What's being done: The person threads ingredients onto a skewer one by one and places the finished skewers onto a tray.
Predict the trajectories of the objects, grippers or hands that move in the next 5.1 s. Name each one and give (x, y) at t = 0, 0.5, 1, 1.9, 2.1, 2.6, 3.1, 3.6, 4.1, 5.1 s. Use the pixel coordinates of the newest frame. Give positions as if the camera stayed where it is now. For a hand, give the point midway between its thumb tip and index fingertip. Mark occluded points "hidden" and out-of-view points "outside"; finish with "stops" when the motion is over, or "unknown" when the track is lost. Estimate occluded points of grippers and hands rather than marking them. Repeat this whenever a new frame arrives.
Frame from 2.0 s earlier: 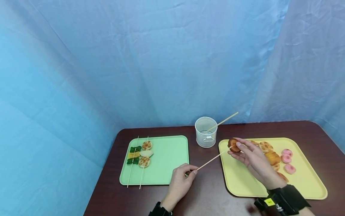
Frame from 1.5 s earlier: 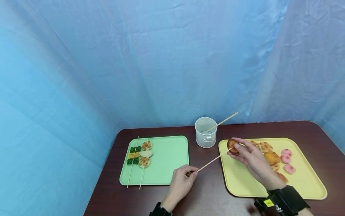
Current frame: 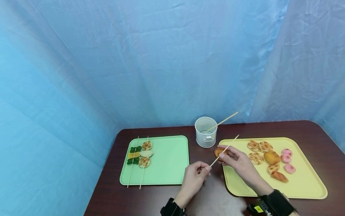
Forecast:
bamboo skewer: (220, 155) (221, 153) (221, 155) (216, 157) (215, 157) stops
brown mushroom cap: (220, 154) (215, 159) (215, 161) (210, 162) (209, 163) stops
lotus root slice: (256, 158) (256, 158) (256, 158) (256, 158) (256, 158) (252, 158) (252, 156) (249, 156) (248, 157) (242, 148)
left hand: (211, 169) (213, 166) (212, 168) (206, 168) (206, 168) stops
right hand: (220, 150) (215, 155) (225, 152) (250, 152) (251, 152) (254, 158) (253, 156) (250, 154) (249, 157) (243, 146)

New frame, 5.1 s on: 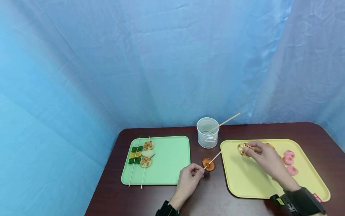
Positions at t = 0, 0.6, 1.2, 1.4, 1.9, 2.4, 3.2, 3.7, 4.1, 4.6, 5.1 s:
lotus root slice: (244, 149) (245, 143) (244, 142) (243, 142) (240, 143) (236, 147) (230, 151) (226, 154) (224, 156) (221, 157) (218, 157)
right hand: (245, 147) (247, 140) (246, 139) (246, 140) (242, 140) (240, 143) (234, 148) (230, 150) (228, 153) (227, 153) (244, 140)

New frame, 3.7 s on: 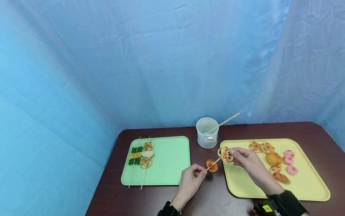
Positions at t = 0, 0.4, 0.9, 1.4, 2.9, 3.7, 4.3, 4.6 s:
lotus root slice: (226, 154) (223, 156) (221, 157) (217, 157) stops
lotus root slice: (256, 147) (256, 147) (256, 147) hidden (253, 146) (248, 148) (247, 145) (246, 141)
right hand: (230, 150) (227, 153) (226, 153) (243, 140) (256, 147) (246, 145) (247, 143) (249, 137)

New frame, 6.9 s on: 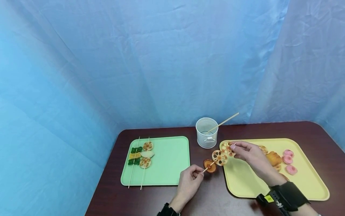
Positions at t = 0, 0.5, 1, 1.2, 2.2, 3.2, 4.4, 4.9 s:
bamboo skewer: (215, 161) (216, 159) (215, 159) (215, 159) (199, 154) (162, 152) (158, 159) (157, 160)
brown mushroom cap: (210, 166) (211, 165) (208, 166) (208, 166) (192, 160) (161, 158) (156, 163) (156, 164)
lotus root slice: (219, 158) (220, 157) (218, 158) (217, 158) (201, 152) (163, 147) (158, 153) (158, 153)
lotus root slice: (227, 148) (228, 148) (226, 149) (225, 149) (209, 142) (165, 138) (159, 145) (159, 145)
left hand: (205, 172) (203, 172) (204, 171) (203, 171) (189, 166) (160, 165) (157, 169) (160, 158)

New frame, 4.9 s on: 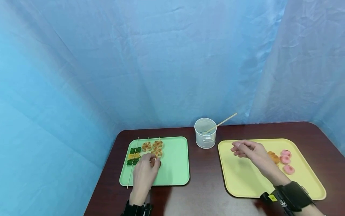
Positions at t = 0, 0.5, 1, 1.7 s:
left hand: (159, 158) (180, 146) (189, 145) (190, 147)
right hand: (235, 144) (238, 133) (236, 120) (236, 116)

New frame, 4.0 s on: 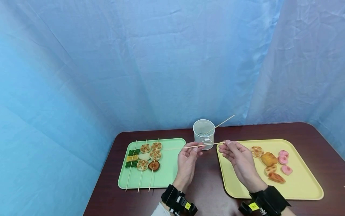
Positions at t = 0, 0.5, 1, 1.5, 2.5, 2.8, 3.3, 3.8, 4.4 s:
bamboo skewer: (205, 145) (189, 148) (199, 148) (181, 146) (180, 152) (179, 152) (178, 153) (178, 148) (200, 146)
orange-brown chicken wing: (277, 178) (277, 178) (277, 178) (277, 178) (277, 178) (276, 177) (276, 179) (270, 171) (251, 152)
left hand: (198, 145) (200, 146) (193, 145) (189, 149) (185, 156) (184, 157) (184, 157) (184, 157) (191, 163)
right hand: (226, 142) (220, 144) (221, 144) (241, 145) (276, 170) (273, 175) (273, 175) (266, 169) (250, 148)

